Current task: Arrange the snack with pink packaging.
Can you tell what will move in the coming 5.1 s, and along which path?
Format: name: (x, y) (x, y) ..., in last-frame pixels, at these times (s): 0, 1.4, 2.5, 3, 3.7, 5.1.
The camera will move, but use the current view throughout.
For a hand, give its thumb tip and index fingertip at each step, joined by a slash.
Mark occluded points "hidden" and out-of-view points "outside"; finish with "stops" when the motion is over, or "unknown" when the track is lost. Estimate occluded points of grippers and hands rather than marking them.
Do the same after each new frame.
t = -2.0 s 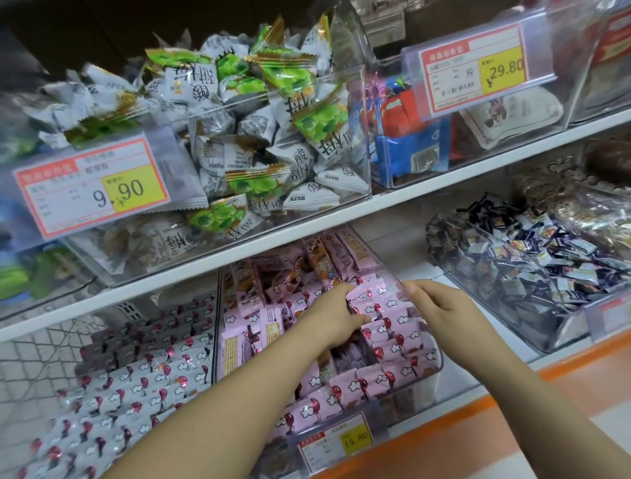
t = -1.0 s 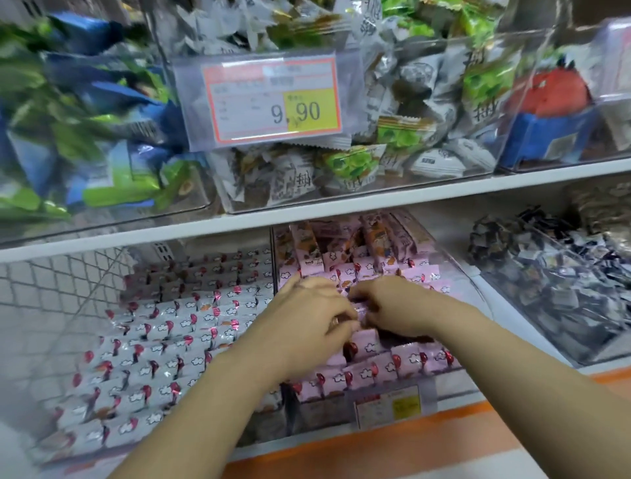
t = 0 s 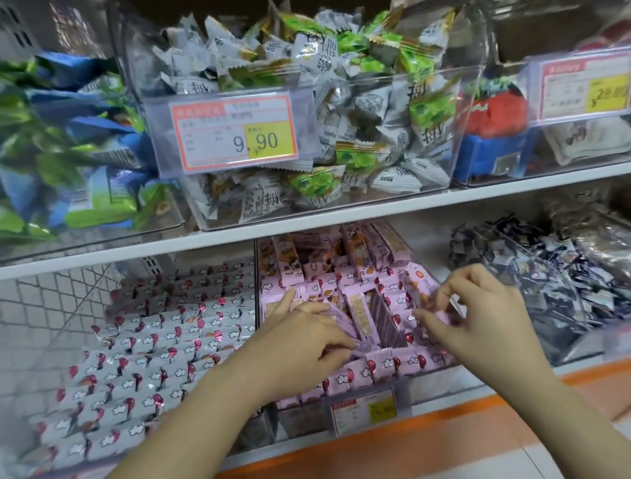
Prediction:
pink snack packet: hidden hidden (387, 285) (432, 288) (452, 281) (425, 309)
left hand: (355, 342)/(365, 337) (331, 345)/(352, 343) (336, 337)/(352, 333) (347, 289)/(344, 274) (364, 293)/(361, 290) (387, 328)/(379, 320)
right hand: (419, 318)/(443, 313) (365, 352)/(345, 356) (396, 281)/(398, 254) (436, 275)/(457, 253) (453, 268)/(487, 240) (421, 293)/(428, 265)

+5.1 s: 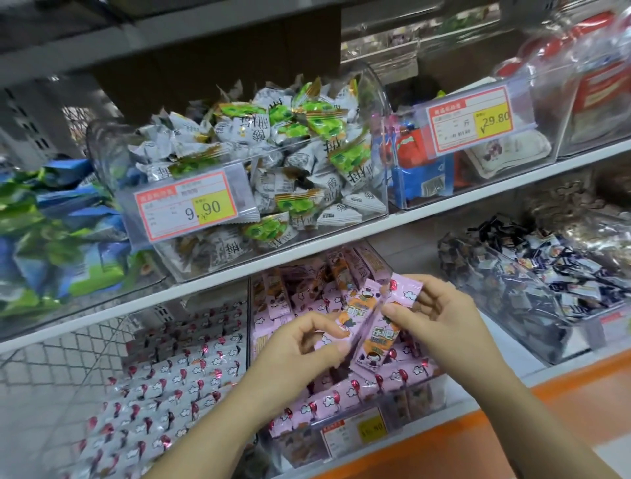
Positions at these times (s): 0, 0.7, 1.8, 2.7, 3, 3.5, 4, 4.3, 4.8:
pink snack packet: (386, 324) (380, 336) (407, 282) (396, 293) (369, 297) (368, 310) stops
pink snack packet: (350, 318) (355, 338) (370, 350) (374, 341) (368, 344) stops
pink snack packet: hidden hidden hidden hidden hidden (336, 343) (336, 343) (336, 343) (333, 318)
left hand: (352, 346)/(346, 340) (360, 327)/(369, 307) (374, 357)/(382, 347) (361, 342)/(365, 326) (334, 329)/(346, 300) (316, 317)/(320, 318) (301, 317)/(308, 319) (306, 318)/(311, 318) (320, 302)/(322, 306)
right hand: (381, 310)/(385, 283) (367, 341)/(365, 300) (421, 307)/(421, 281) (383, 301)/(396, 298) (365, 306)/(366, 288) (364, 317)/(359, 297) stops

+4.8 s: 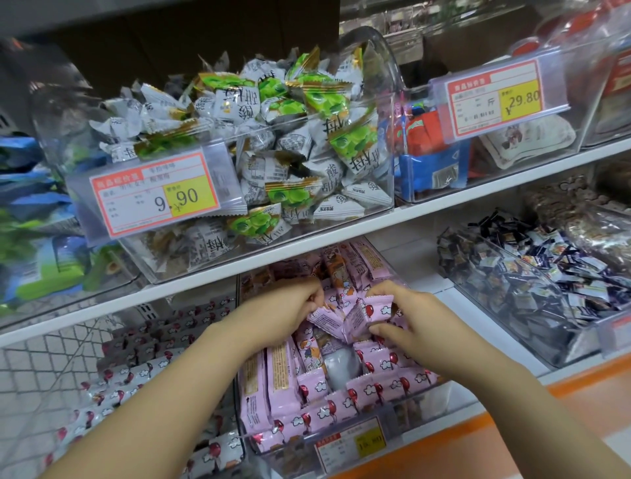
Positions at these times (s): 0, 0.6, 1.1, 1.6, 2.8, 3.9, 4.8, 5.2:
pink snack packet: (368, 316) (367, 317) (368, 318) (364, 318) (386, 320) (386, 320) hidden hidden
pink snack packet: (253, 393) (253, 393) (253, 393) (253, 393) (253, 393) (253, 393) (253, 393) (249, 414)
left hand: (314, 302)/(317, 306) (344, 354)/(331, 332) (333, 362)/(309, 350) (335, 290)/(330, 293) (352, 330)/(350, 319) (381, 343)/(344, 323) (297, 328)/(310, 312) (271, 372)/(281, 347)
right hand: (366, 324)/(357, 302) (365, 323)/(356, 297) (364, 322)/(355, 296) (360, 321)/(352, 292) (405, 304)/(394, 293) (396, 322)/(401, 288) (338, 323)/(327, 300) (269, 430)/(255, 354)

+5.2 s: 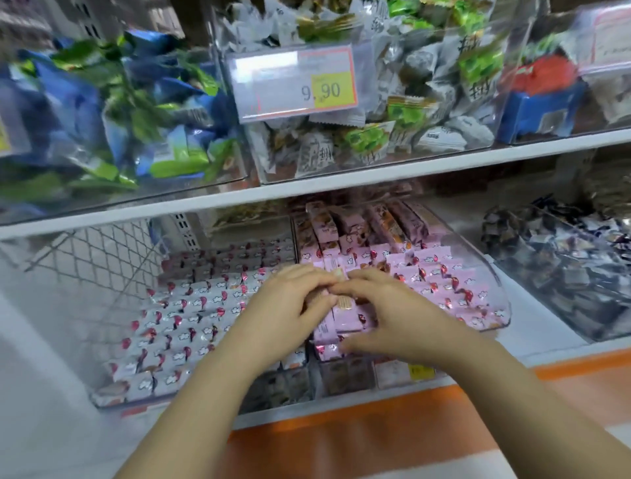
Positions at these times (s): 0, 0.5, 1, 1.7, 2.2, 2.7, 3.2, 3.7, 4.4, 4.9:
pink snack packet: (347, 311) (350, 284) (378, 288) (386, 266) (382, 263) (422, 257) (392, 262) (425, 248) (410, 243) (375, 265)
pink snack packet: (323, 321) (322, 312) (293, 282) (352, 255) (369, 249) (411, 240) (393, 232) (421, 225) (409, 221) (375, 240)
left hand: (340, 293)/(347, 275) (329, 316)/(328, 279) (283, 238)/(283, 225) (320, 269)/(329, 253) (361, 271)/(355, 258) (342, 266)/(353, 255) (353, 258)/(358, 257) (353, 268)/(370, 270) (366, 282)/(369, 281) (373, 293)/(365, 283)
right hand: (333, 342)/(321, 279) (352, 285)/(344, 272) (406, 231)/(391, 249) (434, 229)/(413, 234) (415, 241)/(410, 206) (408, 261)/(413, 204) (385, 257)/(373, 207) (418, 246)/(407, 194) (404, 237)/(403, 185) (367, 269)/(356, 216)

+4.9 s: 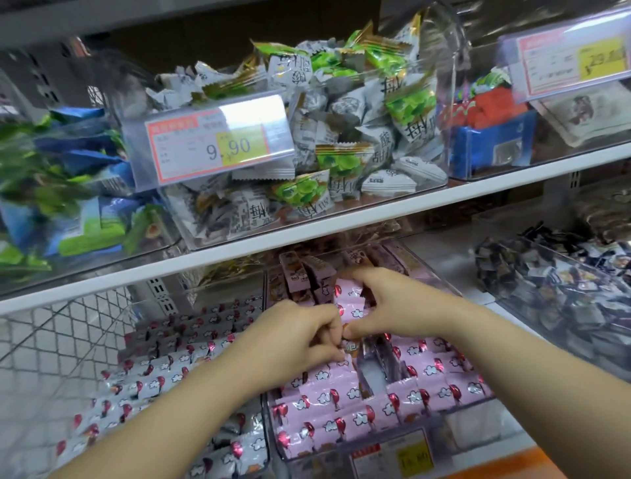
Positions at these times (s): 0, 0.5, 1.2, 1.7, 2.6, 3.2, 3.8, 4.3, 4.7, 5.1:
pink snack packet: (352, 321) (328, 343) (344, 343) (349, 350) (349, 350) hidden hidden hidden hidden hidden
pink snack packet: (347, 293) (329, 324) (337, 327) (343, 334) (343, 334) hidden hidden hidden hidden hidden
pink snack packet: (320, 277) (320, 277) (320, 277) (325, 283) (356, 295) (355, 366) (353, 317) (390, 329) (371, 338) (371, 357)
pink snack packet: (295, 275) (295, 275) (295, 275) (295, 277) (300, 305) (328, 329) (331, 328) (381, 294) (362, 302) (363, 325)
left hand: (349, 357)/(335, 347) (314, 325)/(329, 318) (299, 320)/(314, 319) (318, 293)/(318, 260) (287, 337)/(285, 291) (319, 363)/(308, 306) (358, 368)/(343, 304) (348, 341)/(352, 326) (350, 352)/(346, 338) (350, 349)/(336, 347)
right hand: (340, 328)/(325, 268) (336, 349)/(320, 335) (337, 331)/(333, 309) (337, 285)/(314, 259) (364, 274)/(377, 253) (371, 321)/(362, 325) (354, 310)/(353, 279) (377, 327)/(368, 271) (357, 341)/(339, 284) (361, 373)/(346, 322)

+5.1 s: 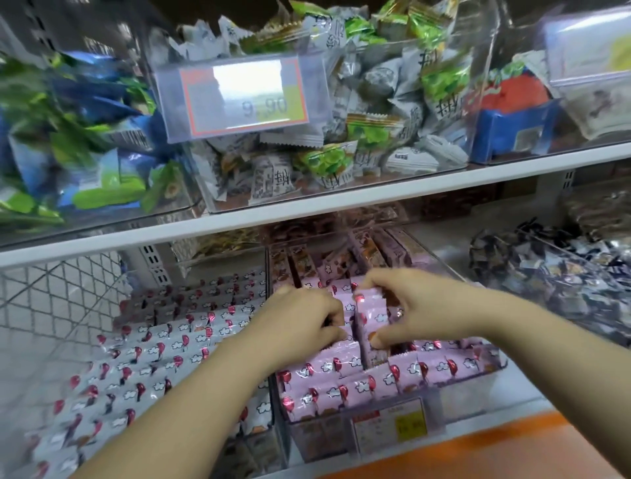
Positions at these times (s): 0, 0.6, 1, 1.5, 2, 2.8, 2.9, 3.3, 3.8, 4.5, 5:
pink snack packet: (375, 331) (370, 346) (372, 338) (372, 338) hidden hidden hidden hidden hidden hidden hidden
pink snack packet: (368, 301) (350, 323) hidden hidden hidden hidden hidden hidden hidden hidden hidden
pink snack packet: (304, 267) (304, 267) (306, 271) (308, 277) (297, 276) (289, 278) (287, 280) (282, 278) (281, 273) (377, 269) (424, 258)
pink snack packet: (281, 270) (281, 270) (283, 270) (285, 269) (280, 291) (279, 300) (278, 303) (272, 294) (259, 289) (312, 284) (314, 278)
left hand: (352, 324)/(338, 322) (340, 311)/(348, 308) (324, 287)/(323, 254) (312, 295)/(318, 262) (298, 303)/(295, 257) (292, 307)/(300, 288) (289, 313)/(293, 299) (288, 300)/(295, 274) (284, 299)/(284, 266) (312, 282)/(320, 248) (318, 283)/(313, 253)
right hand: (365, 345)/(352, 298) (359, 346)/(353, 334) (349, 316)/(348, 309) (324, 287)/(309, 271) (308, 297)/(297, 266) (284, 285)/(270, 261) (281, 286)/(272, 260) (272, 282)/(266, 268) (288, 282)/(270, 261) (362, 280)/(376, 276) (417, 252)/(424, 224)

